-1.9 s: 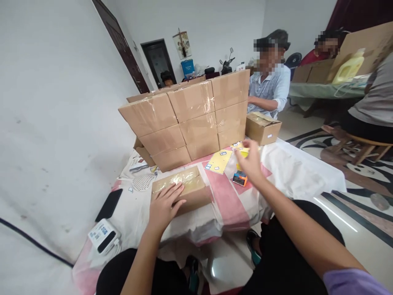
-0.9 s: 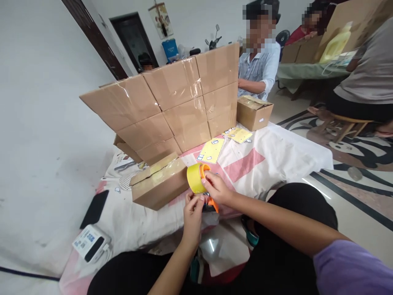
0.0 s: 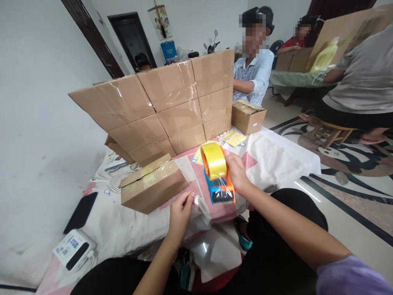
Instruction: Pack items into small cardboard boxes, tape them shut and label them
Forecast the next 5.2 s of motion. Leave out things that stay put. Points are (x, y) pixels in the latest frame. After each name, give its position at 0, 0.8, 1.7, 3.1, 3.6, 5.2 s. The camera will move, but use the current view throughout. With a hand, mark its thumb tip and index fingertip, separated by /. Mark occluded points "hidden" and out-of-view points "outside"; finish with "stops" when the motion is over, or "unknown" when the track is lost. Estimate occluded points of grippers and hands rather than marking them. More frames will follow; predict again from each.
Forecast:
orange and blue tape dispenser with yellow tape: (217, 170) (209, 159) (215, 162) (245, 151) stops
small cardboard box: (154, 184) (154, 184) (138, 183) (149, 183) (149, 183) (300, 130)
strip of clear tape: (201, 195) (183, 194) (148, 173) hidden hidden hidden
left hand: (194, 195)/(196, 197) (180, 202)/(168, 181) (161, 187)/(164, 180) (162, 191)/(162, 181) (163, 192)/(163, 181) (156, 208)/(160, 201)
right hand: (222, 150)/(212, 160) (179, 187)/(179, 190) (201, 155)/(201, 143) (207, 161)/(204, 162) (207, 151)/(205, 154) (302, 146)/(343, 121)

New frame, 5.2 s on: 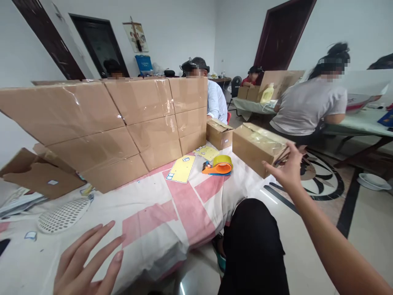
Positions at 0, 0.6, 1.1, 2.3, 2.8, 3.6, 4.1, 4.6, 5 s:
small cardboard box: (260, 148) (231, 142) stops
small cardboard box: (42, 174) (42, 174) (22, 174) (119, 203) (91, 230) (102, 217) (112, 222) (145, 211) (146, 204)
white pouch with brown squares: (17, 202) (17, 202) (17, 202) hidden outside (32, 280) (32, 280) hidden hidden
left hand: (118, 249)/(125, 238) (173, 282)/(169, 287) (138, 260)/(133, 257) unknown
right hand: (263, 162)/(286, 143) (168, 174)/(165, 165) (33, 176)/(22, 171) (150, 185)/(148, 173) (151, 185)/(151, 173) (141, 203)/(135, 195) (148, 189)/(141, 178) (177, 207)/(162, 189) (176, 184)/(176, 171)

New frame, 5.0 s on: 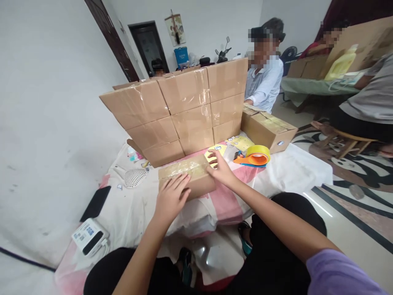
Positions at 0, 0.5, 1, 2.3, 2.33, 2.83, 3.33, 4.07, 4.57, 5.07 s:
orange and blue tape dispenser with yellow tape: (255, 157) (255, 156) (232, 173) (242, 164) (242, 164) (237, 159) stops
small cardboard box: (186, 179) (188, 179) (188, 182) (188, 182) (188, 182) (188, 182) (187, 182) (167, 191) stops
strip of clear tape: hidden hidden hidden (202, 185) (200, 186) (206, 178) (181, 167) hidden hidden hidden
left hand: (188, 191)/(191, 178) (184, 187)/(191, 180) (232, 187)/(233, 188) (205, 181)/(193, 178) (202, 181)/(191, 179) (186, 181)/(179, 177) (170, 184)/(177, 177) (176, 186)/(173, 171) (176, 191)/(174, 174) (176, 191)/(175, 174)
right hand: (209, 168)/(209, 157) (254, 147)/(254, 151) (247, 163)/(239, 176) (240, 148)/(245, 151) (240, 148)/(245, 150) (229, 166)/(228, 173) (187, 167)/(186, 150) (210, 150)/(212, 146) unknown

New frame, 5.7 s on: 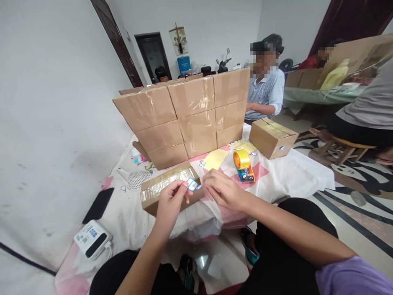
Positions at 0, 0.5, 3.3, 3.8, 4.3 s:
small cardboard box: (140, 151) (140, 151) (140, 151) (122, 141) (159, 197)
small blue and white label: (193, 185) (185, 185) hidden hidden hidden
left hand: (188, 181)/(190, 190) (183, 181)/(184, 187) (140, 158)/(127, 148) (114, 147)/(108, 143) (87, 190)/(83, 189)
right hand: (208, 188)/(203, 191) (215, 156)/(214, 150) (254, 178)/(258, 160) (244, 190)/(237, 178) (192, 199)/(190, 166)

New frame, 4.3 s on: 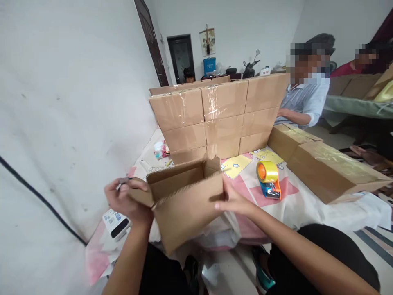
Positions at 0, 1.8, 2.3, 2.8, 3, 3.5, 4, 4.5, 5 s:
small cardboard box: (183, 199) hidden hidden (206, 178) (204, 186) (205, 194) (203, 194) (204, 197) (210, 197)
pink wet wipes pack: (161, 150) hidden hidden (205, 181) (204, 187) (220, 184) (211, 197) (211, 197) hidden
small blue and white label: (123, 180) hidden hidden hidden hidden hidden (155, 156) hidden hidden

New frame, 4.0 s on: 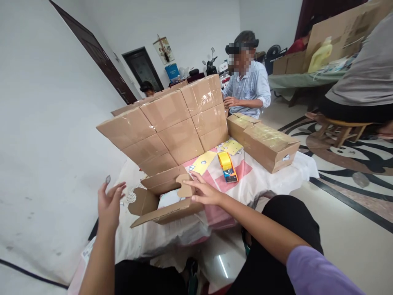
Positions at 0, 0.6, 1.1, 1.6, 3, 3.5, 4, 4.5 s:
orange and blue tape dispenser with yellow tape: (227, 166) (227, 166) (227, 166) (217, 170) hidden (220, 167) stops
small cardboard box: (166, 199) (169, 201) (177, 198) (175, 197) (170, 198) stops
small blue and white label: (108, 179) hidden hidden (161, 170) (197, 196) (170, 190) (109, 211) (162, 207)
strip of clear tape: hidden hidden hidden hidden (214, 208) (195, 201) (164, 194) (171, 191)
left hand: (123, 188)/(109, 177) (145, 194)/(144, 180) (168, 192)/(170, 179) (171, 186)/(161, 171) (209, 201)/(196, 197) (188, 196)/(172, 192) (135, 210)/(117, 207) (162, 207)/(167, 207)
right hand: (190, 199)/(184, 183) (194, 201)/(178, 182) (205, 169)/(208, 159) (211, 168)/(214, 167) unknown

